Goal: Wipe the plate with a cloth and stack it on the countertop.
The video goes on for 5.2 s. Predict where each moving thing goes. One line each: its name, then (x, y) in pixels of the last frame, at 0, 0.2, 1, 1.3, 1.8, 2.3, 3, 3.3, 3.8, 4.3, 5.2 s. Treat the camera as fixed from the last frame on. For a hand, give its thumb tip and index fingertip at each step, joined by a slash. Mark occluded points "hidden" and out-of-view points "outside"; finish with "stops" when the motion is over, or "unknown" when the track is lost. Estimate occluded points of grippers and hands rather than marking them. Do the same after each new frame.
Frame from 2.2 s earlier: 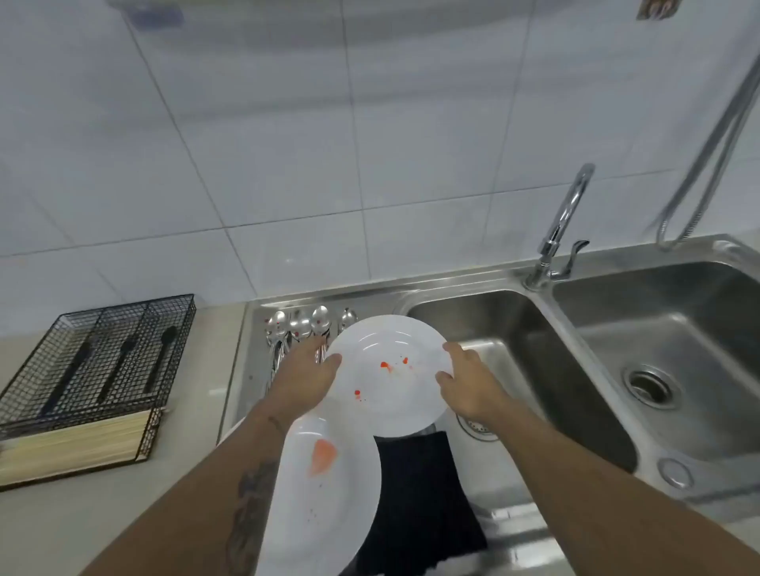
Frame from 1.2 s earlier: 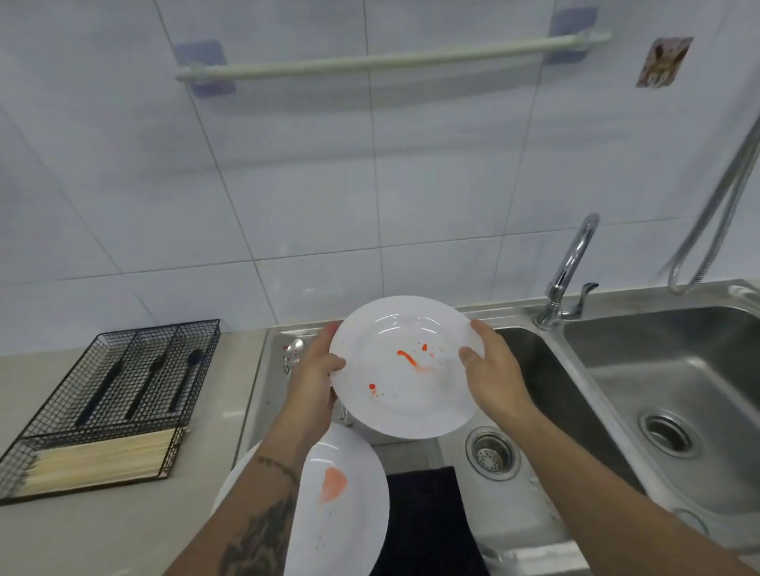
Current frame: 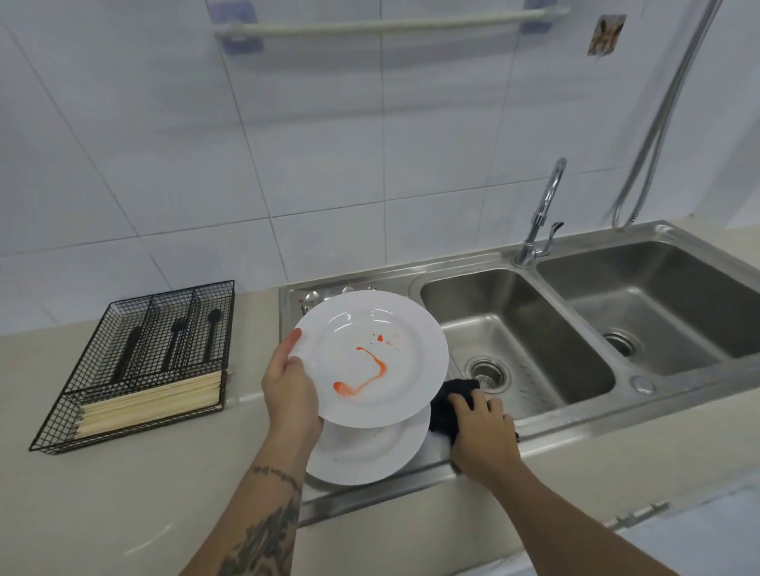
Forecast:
white plate: (369, 359) (390, 349) (485, 304) (502, 303) (508, 302) (496, 299) (434, 302) (443, 297) (455, 301) (445, 313) (405, 286)
black cloth: (451, 406) (483, 392) (581, 330) (588, 325) (569, 306) (493, 297) (442, 267) (412, 270) (409, 284) (401, 246) (425, 289)
left hand: (296, 365)/(300, 330) (325, 353)/(326, 317) (449, 285)/(454, 255) (470, 289)/(477, 254) (473, 281)/(481, 251) (434, 273)/(450, 249) (367, 273)/(376, 248) (372, 269)/(383, 243) (381, 267)/(380, 238) (371, 265)/(369, 238) (332, 259)/(337, 232)
right hand: (462, 435)/(452, 395) (497, 409)/(480, 389) (570, 351)/(558, 336) (576, 346)/(560, 331) (559, 332)/(541, 317) (490, 329)/(468, 298) (442, 305)/(434, 266) (406, 305)/(400, 259) (412, 320)/(399, 271) (412, 285)/(396, 233) (435, 314)/(421, 284)

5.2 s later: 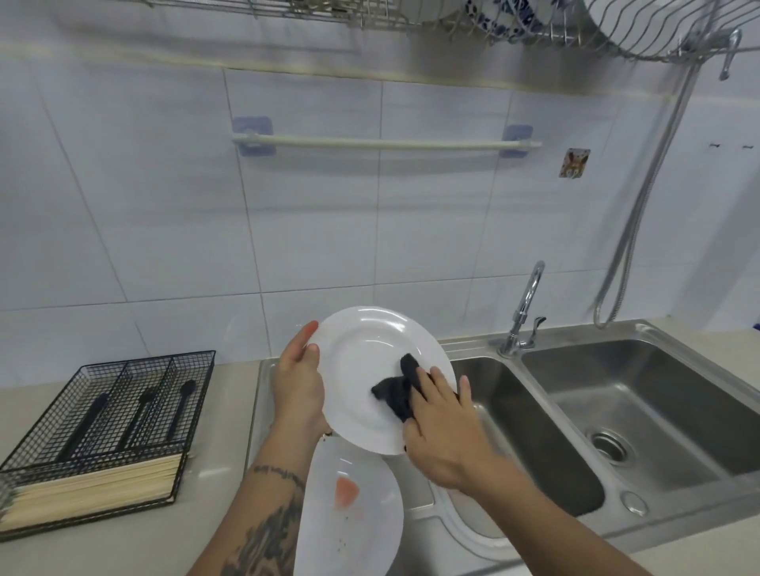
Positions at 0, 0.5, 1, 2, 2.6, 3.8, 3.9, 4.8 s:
white plate: (382, 380) (414, 380) (409, 383) (370, 374) (407, 413) (409, 389) (409, 383) (409, 366)
black cloth: (400, 390) (364, 343) (403, 316) (403, 363) (433, 351) (400, 348) (410, 332) (413, 303)
left hand: (312, 347)/(319, 321) (337, 339)/(341, 315) (336, 330)/(337, 304) (330, 374)/(315, 328) (384, 356)/(395, 321) (372, 337)/(380, 306) (366, 333)/(371, 303) (362, 327)/(365, 301)
right hand: (411, 414)/(400, 378) (373, 378)/(365, 325) (415, 355)/(410, 301) (433, 393)/(420, 372) (427, 362)/(421, 327) (414, 371)/(400, 315) (427, 356)/(414, 300) (415, 315)/(411, 278)

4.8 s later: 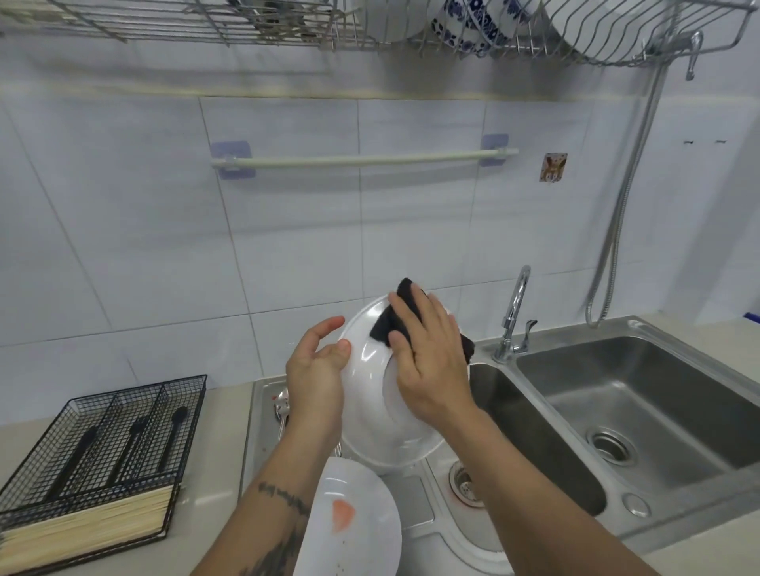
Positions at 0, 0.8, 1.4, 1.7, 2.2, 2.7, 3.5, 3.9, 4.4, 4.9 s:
white plate: (395, 382) (408, 370) (396, 403) (375, 388) (350, 384) (382, 396) (385, 403) (380, 411) (313, 454) outside
black cloth: (397, 318) (409, 303) (391, 314) (406, 335) (374, 377) (404, 394) (391, 393) (381, 397) (317, 444) (156, 553)
left hand: (347, 345)/(348, 319) (367, 338)/(358, 309) (362, 350)/(364, 313) (350, 339)/(363, 300) (318, 359)/(302, 331) (317, 368)/(307, 337) (308, 369)/(302, 339) (302, 383)/(299, 352) (224, 442)/(217, 411) outside
right hand: (399, 330)/(393, 293) (418, 310)/(418, 281) (397, 319)/(392, 287) (403, 336)/(399, 329) (394, 392)/(379, 373) (403, 389)/(388, 387) (376, 413)/(354, 370) (373, 420)/(347, 378) (317, 474)/(276, 441) (189, 565)/(134, 529)

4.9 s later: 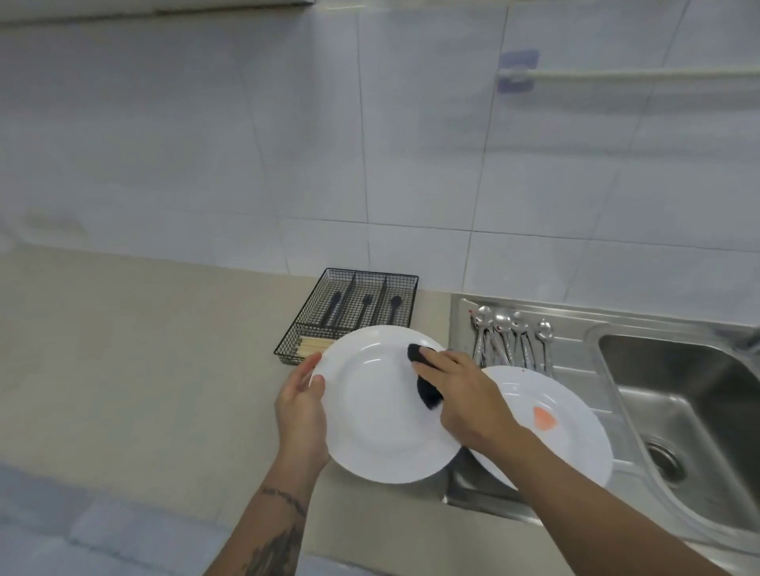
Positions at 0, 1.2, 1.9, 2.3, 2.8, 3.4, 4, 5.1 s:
white plate: (388, 404) (352, 450) (352, 403) stops
white plate: (537, 429) (537, 429) (524, 432) (520, 431) (525, 429) (577, 375) (706, 371) outside
black cloth: (426, 378) (421, 399) (589, 413) (609, 426) (608, 422) (663, 408) outside outside
left hand: (321, 381)/(321, 353) (284, 435)/(286, 406) (467, 416)/(457, 391) (460, 419)/(442, 394) (467, 405)/(446, 389) (522, 356)/(506, 327) (664, 333)/(676, 299) (726, 334)/(757, 301)
right hand: (448, 395)/(413, 357) (444, 415)/(409, 374) (620, 431)/(579, 389) (635, 439)/(592, 399) (635, 430)/(591, 396) (690, 418)/(654, 381) outside outside

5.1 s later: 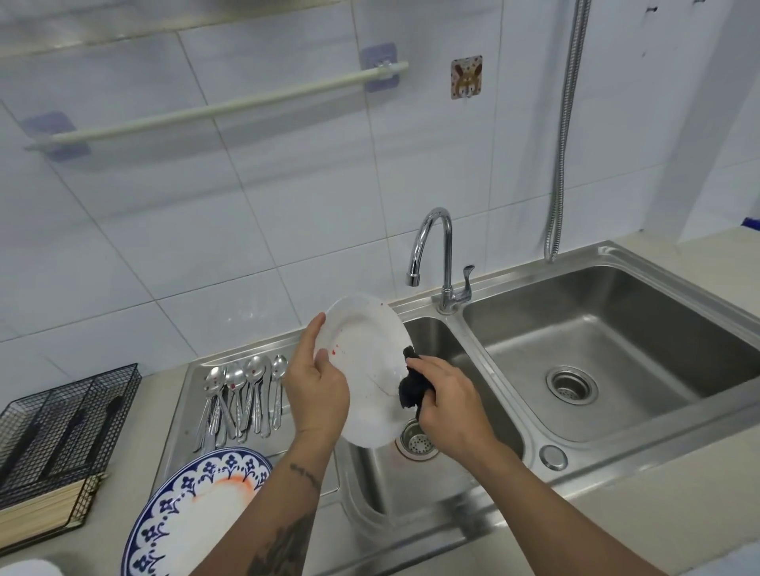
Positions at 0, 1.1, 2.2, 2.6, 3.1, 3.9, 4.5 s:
white plate: (366, 371) (216, 438) (92, 429) (121, 428) (141, 443) (88, 430) (74, 419)
black cloth: (413, 384) (226, 420) (207, 367) (129, 435) (150, 360) (194, 390) (187, 406)
left hand: (318, 353)/(325, 315) (195, 406)/(185, 374) (96, 390)/(80, 356) (118, 393)/(101, 357) (132, 394)/(118, 356) (86, 396)/(66, 363) (81, 386)/(57, 357)
right hand: (435, 392)/(409, 357) (240, 439)/(232, 385) (207, 410)/(219, 349) (125, 465)/(123, 409) (159, 406)/(145, 345) (189, 425)/(198, 369) (185, 434)/(195, 382)

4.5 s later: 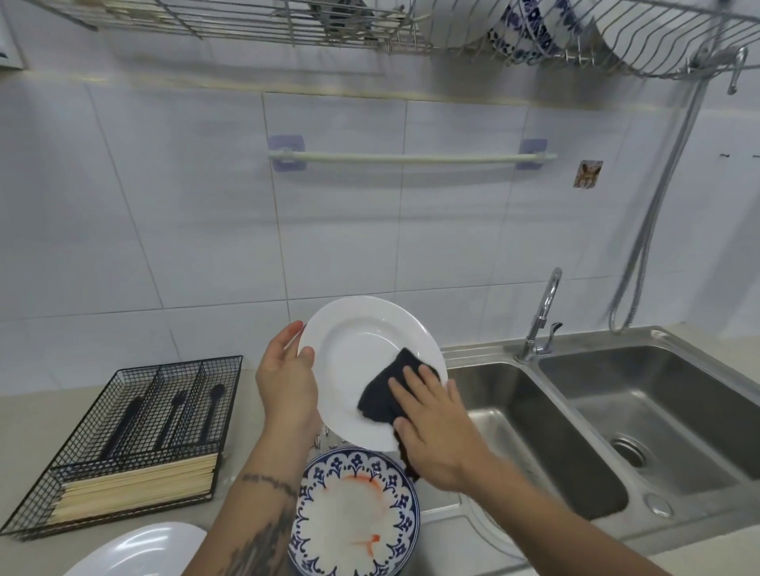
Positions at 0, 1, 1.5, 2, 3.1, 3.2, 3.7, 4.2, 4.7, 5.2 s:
white plate: (372, 373) (383, 393) (399, 380) (397, 353) (405, 377) (398, 380) (382, 377) (401, 424) (389, 420) (389, 418)
black cloth: (391, 390) (423, 345) (435, 355) (443, 354) (457, 372) (454, 371) (393, 407) (386, 414) (418, 375) (398, 379)
left hand: (310, 355)/(305, 325) (346, 364)/(348, 331) (346, 349)/(345, 322) (342, 342)/(336, 322) (370, 333)/(372, 300) (358, 329)/(366, 301) (327, 383)/(320, 341) (345, 395)/(340, 355) (328, 386)/(315, 346) (335, 379)/(322, 345)
right hand: (396, 413)/(392, 371) (435, 358)/(415, 327) (435, 365)/(449, 318) (446, 369)/(456, 331) (461, 335)/(452, 318) (459, 340)/(451, 330) (407, 407)/(394, 392) (389, 412)/(388, 372) (427, 391)/(429, 344) (401, 407)/(396, 357)

